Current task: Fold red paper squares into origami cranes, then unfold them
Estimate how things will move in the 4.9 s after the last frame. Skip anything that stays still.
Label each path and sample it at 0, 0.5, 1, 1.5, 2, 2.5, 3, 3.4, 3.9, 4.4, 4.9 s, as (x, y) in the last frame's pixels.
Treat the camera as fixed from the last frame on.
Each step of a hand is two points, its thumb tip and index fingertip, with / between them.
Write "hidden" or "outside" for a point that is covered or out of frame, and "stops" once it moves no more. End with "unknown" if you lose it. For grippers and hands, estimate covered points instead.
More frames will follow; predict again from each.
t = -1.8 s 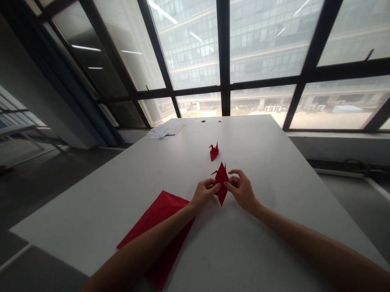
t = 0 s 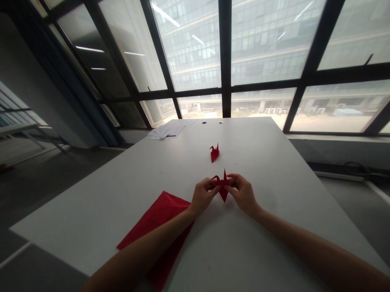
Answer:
left hand: (222, 186)/(221, 183) (221, 185)/(221, 185) (221, 185)/(222, 181) (221, 185)/(224, 180) (221, 188)/(224, 182) (219, 187)/(224, 184) (220, 186)/(223, 182) (222, 188)/(224, 185) (220, 189)/(222, 190) stops
right hand: (225, 185)/(227, 177) (224, 185)/(224, 184) (225, 186)/(224, 183) (226, 184)/(226, 181) (226, 184)/(226, 180) (225, 185)/(225, 183) (225, 185)/(225, 183) (226, 185)/(228, 185) (224, 187)/(228, 187) (225, 185)/(229, 185) (223, 190)/(223, 187)

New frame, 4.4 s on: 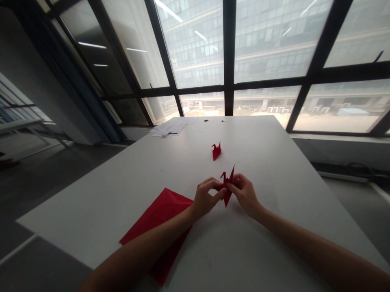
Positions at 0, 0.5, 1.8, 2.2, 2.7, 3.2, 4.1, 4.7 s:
left hand: (226, 190)/(225, 189) (223, 188)/(224, 190) (224, 187)/(223, 187) (224, 186)/(223, 186) stops
right hand: (226, 183)/(231, 183) (225, 188)/(225, 185) stops

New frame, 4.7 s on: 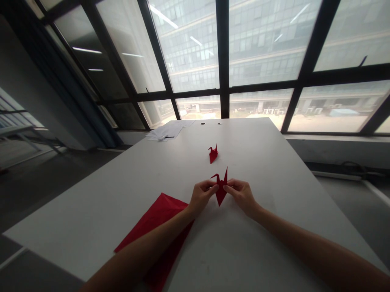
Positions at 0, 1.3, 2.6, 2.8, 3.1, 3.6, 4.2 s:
red origami crane: (221, 190) (221, 186) (223, 156) stops
left hand: (219, 187)/(219, 186) (215, 187)/(213, 171) (211, 185)/(211, 174) (211, 185)/(211, 174) (211, 185)/(211, 174) (212, 184)/(212, 174) (217, 170)/(221, 167)
right hand: (224, 186)/(223, 188) (229, 179)/(227, 179) (226, 152)/(225, 152) (226, 152)/(225, 152) (226, 152)/(225, 152) (226, 152)/(225, 151) (238, 158)/(234, 157)

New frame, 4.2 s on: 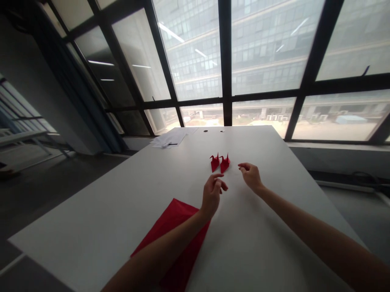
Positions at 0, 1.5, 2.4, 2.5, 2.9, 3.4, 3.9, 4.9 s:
red paper square: (172, 235) (226, 210) (228, 207) (229, 207) (230, 211) (230, 210) (230, 205) (231, 205)
left hand: (219, 180)/(223, 176) (219, 211)/(223, 193) (219, 204)/(222, 203) (220, 203)/(222, 204) (219, 210)/(223, 195) (218, 209)/(223, 197) (216, 201)/(220, 198) (217, 202)/(221, 198)
right hand: (241, 167)/(237, 165) (238, 211)/(234, 195) (243, 202)/(241, 197) (241, 205)/(238, 201) (241, 209)/(236, 197) (241, 211)/(234, 198) (246, 200)/(241, 202) (247, 199)/(241, 201)

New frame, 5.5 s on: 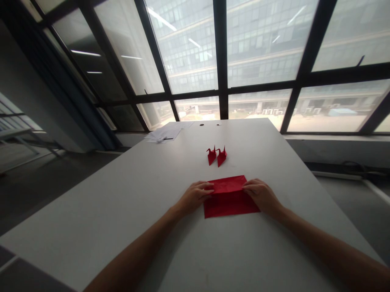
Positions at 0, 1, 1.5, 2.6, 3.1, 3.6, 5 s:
red paper square: (229, 195) (226, 197) (228, 198) (228, 205) (226, 202) (215, 182) (218, 200)
left hand: (213, 196)/(218, 193) (210, 197)/(214, 183) (212, 194)/(213, 194) (216, 203)/(216, 202) (216, 198)/(216, 199) (206, 182)/(206, 183) (210, 188)/(208, 180)
right hand: (246, 189)/(241, 191) (241, 199)/(236, 189) (242, 194)/(240, 197) (241, 193)/(238, 195) (242, 185)/(239, 179) (229, 185)/(226, 186) (226, 193)/(223, 178)

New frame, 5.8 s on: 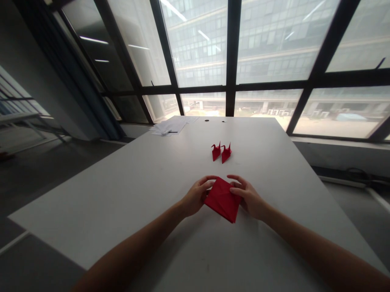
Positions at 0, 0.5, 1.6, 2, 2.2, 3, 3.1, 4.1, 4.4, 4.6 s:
red paper square: (224, 199) (225, 192) (229, 189) (230, 189) (229, 190) (222, 196) (223, 197) (221, 193) stops
left hand: (215, 183)/(218, 179) (213, 181)/(216, 181) (221, 189)/(219, 181) (218, 185)/(218, 178) (219, 187)/(222, 181) (215, 185)/(214, 174) (215, 186)/(217, 175) (216, 191)/(218, 179) (220, 197)/(224, 183) (218, 193)/(220, 180)
right hand: (231, 189)/(228, 177) (232, 185)/(233, 177) (236, 183)/(234, 182) (237, 182)/(235, 182) (235, 184)/(233, 184) (233, 185)/(234, 175) (233, 185)/(234, 176) (223, 199)/(221, 186) stops

